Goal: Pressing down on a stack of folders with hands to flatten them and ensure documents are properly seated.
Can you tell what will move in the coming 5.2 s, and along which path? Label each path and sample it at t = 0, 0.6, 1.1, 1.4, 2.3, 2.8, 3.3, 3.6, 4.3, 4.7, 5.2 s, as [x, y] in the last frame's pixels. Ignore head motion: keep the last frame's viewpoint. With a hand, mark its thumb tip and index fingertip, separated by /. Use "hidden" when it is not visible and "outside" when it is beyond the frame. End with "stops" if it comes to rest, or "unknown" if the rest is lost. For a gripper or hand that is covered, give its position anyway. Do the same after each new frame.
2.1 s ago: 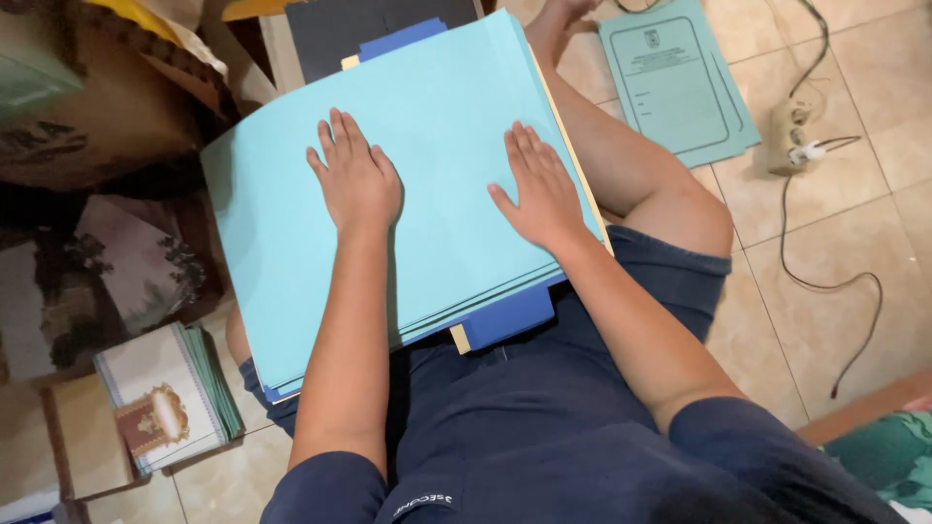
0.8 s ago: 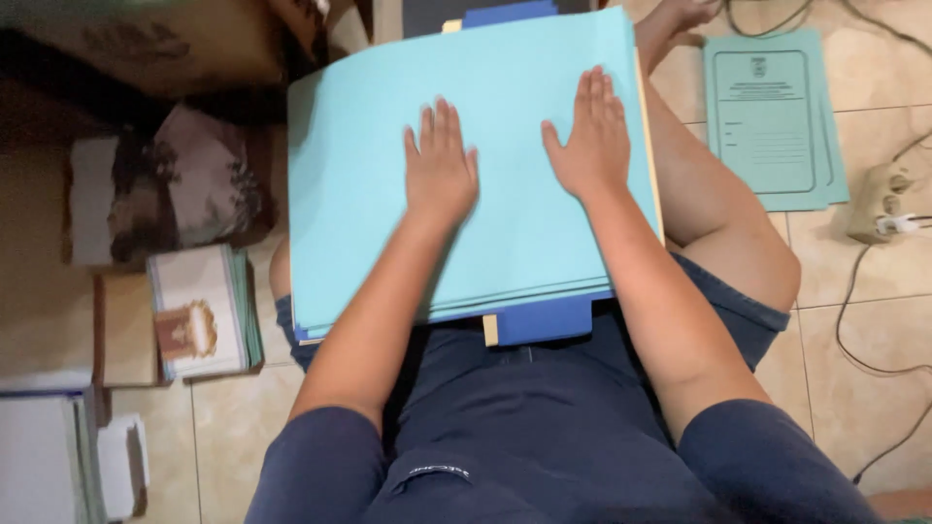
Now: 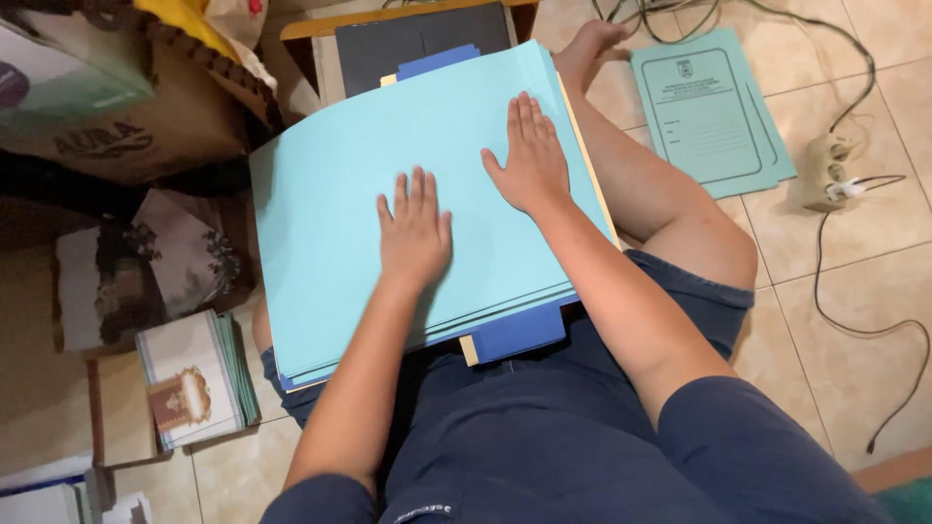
left hand: [443, 208]/[424, 170] [436, 179]/[412, 146] [415, 131]/[396, 102] [425, 157]/[408, 126] [426, 169]/[413, 138] [420, 174]/[409, 145] [418, 175]/[407, 145] [417, 175]/[405, 146] [417, 157]/[384, 129] [420, 160]/[386, 129] [427, 161]/[392, 132]
right hand: [486, 149]/[515, 101] [485, 149]/[516, 105] [487, 149]/[516, 104] [486, 151]/[516, 105] [486, 148]/[512, 105] [488, 177]/[502, 135] [503, 164]/[522, 131] [502, 174]/[528, 133] [530, 237]/[543, 188] [500, 140]/[509, 92] [682, 151]/[688, 152]

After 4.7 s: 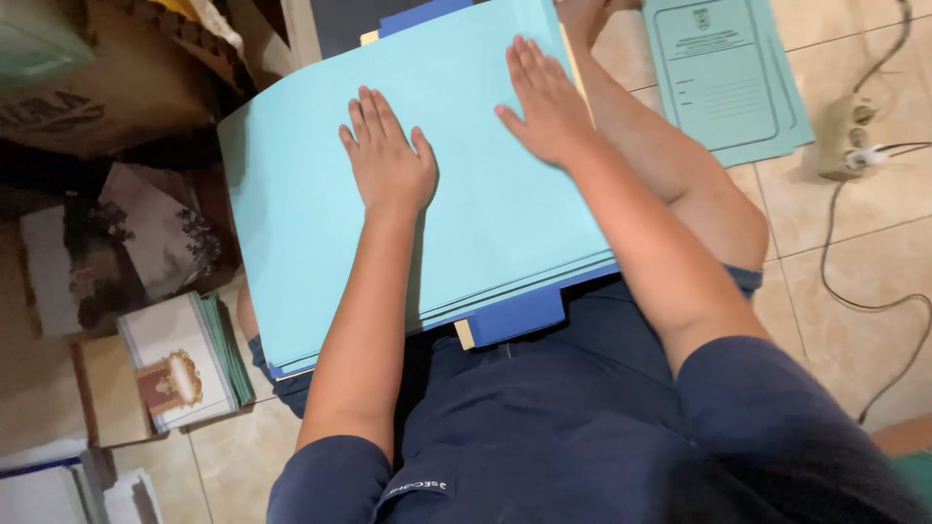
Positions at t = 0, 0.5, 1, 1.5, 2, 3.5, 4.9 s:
teal printed cover sheet with crest: [715, 80] [715, 80] [723, 66] [719, 69] [718, 73] [724, 81] [513, 159]
left hand: [412, 130]/[373, 94] [419, 132]/[379, 98] [422, 127]/[383, 95] [418, 127]/[384, 93] [418, 127]/[384, 93] [419, 127]/[386, 91] [405, 132]/[393, 94]
right hand: [501, 106]/[510, 49] [696, 111]/[702, 112] [671, 108]/[691, 98] [688, 108]/[685, 105] [661, 113]/[684, 95] [658, 92]/[686, 66] [574, 105]/[607, 59]

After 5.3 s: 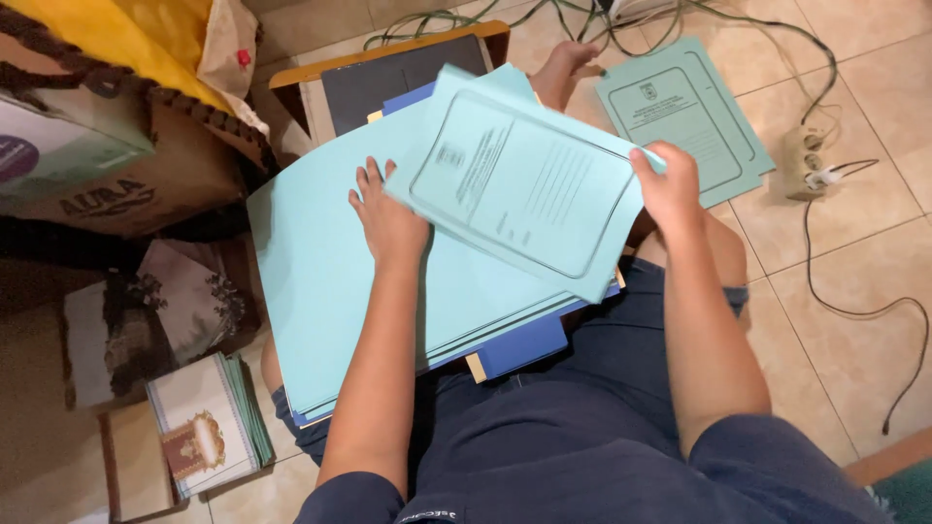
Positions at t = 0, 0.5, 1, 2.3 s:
teal printed cover sheet with crest: [518, 183] [503, 170] [478, 195] [471, 210]
left hand: [412, 190]/[391, 165] [408, 229]/[395, 199] [423, 230]/[392, 197] [431, 235]/[392, 201]
right hand: [634, 151]/[637, 156] [599, 227]/[601, 188] [582, 245]/[576, 203] [568, 248]/[556, 209]

